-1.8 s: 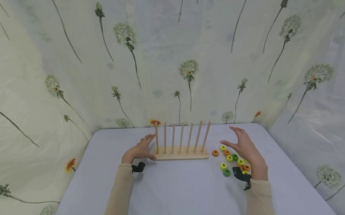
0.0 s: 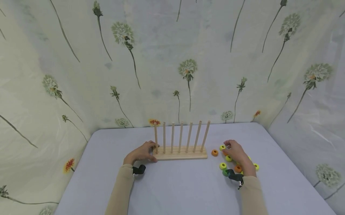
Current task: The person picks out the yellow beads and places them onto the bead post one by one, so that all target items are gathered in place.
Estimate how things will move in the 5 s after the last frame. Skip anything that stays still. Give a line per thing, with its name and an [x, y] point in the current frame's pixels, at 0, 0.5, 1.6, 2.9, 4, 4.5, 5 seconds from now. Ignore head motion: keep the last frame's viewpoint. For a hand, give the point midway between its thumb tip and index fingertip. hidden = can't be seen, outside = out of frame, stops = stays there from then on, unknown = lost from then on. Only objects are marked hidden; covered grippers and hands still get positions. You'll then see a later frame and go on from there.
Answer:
yellow bead: [222, 148] [222, 147] [222, 147] [226, 138] [222, 131] [219, 125] [212, 119]
right hand: [228, 145] [227, 147] [227, 146] [231, 137] [227, 130] [224, 124] [219, 119]

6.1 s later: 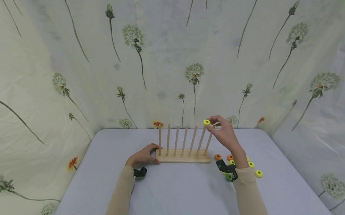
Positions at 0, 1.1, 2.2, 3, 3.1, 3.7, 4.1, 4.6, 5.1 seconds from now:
yellow bead: [206, 122] [205, 127] [197, 155] stops
right hand: [212, 123] [210, 127] [210, 129] [212, 126] [213, 125] [224, 129] [230, 139] [234, 153] [232, 165]

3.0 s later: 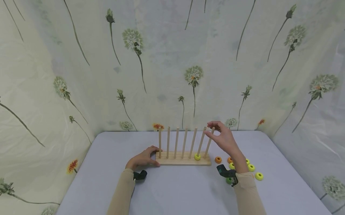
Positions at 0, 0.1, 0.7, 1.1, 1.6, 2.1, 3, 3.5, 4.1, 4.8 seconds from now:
yellow bead: [226, 174] [226, 174] [226, 174] [226, 174] [226, 174] [226, 174] [226, 173] [227, 173] [227, 171] [230, 168]
right hand: [212, 128] [213, 127] [224, 131] [230, 141] [234, 155] [232, 167] [230, 171] [231, 171] [230, 170] [233, 166]

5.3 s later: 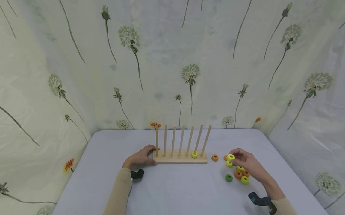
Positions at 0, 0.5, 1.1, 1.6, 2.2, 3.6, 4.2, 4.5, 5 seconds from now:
yellow bead: [231, 157] [230, 145] [224, 132] [218, 125] [209, 122] [202, 125] [202, 126] [195, 152] [195, 152]
right hand: [234, 155] [233, 144] [228, 131] [222, 124] [214, 122] [207, 126] stops

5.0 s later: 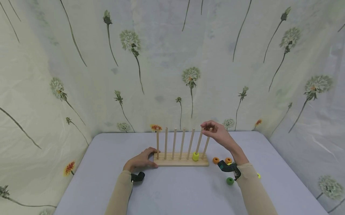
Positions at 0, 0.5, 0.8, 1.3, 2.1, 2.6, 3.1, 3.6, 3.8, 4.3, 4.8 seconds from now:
right hand: [207, 129] [208, 129] [209, 128] [211, 128] [226, 139] [240, 149] [254, 159] [261, 168] [261, 170] [259, 172] [258, 173]

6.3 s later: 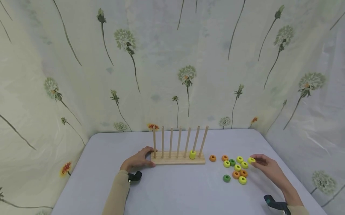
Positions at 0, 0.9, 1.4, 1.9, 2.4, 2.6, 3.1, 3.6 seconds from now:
yellow bead: [252, 161] [232, 145] [225, 136] [218, 128] [209, 123] [207, 123] [201, 124] [199, 126]
right hand: [253, 157] [236, 144] [229, 135] [222, 127] [214, 123] [212, 123] [207, 124] [205, 125]

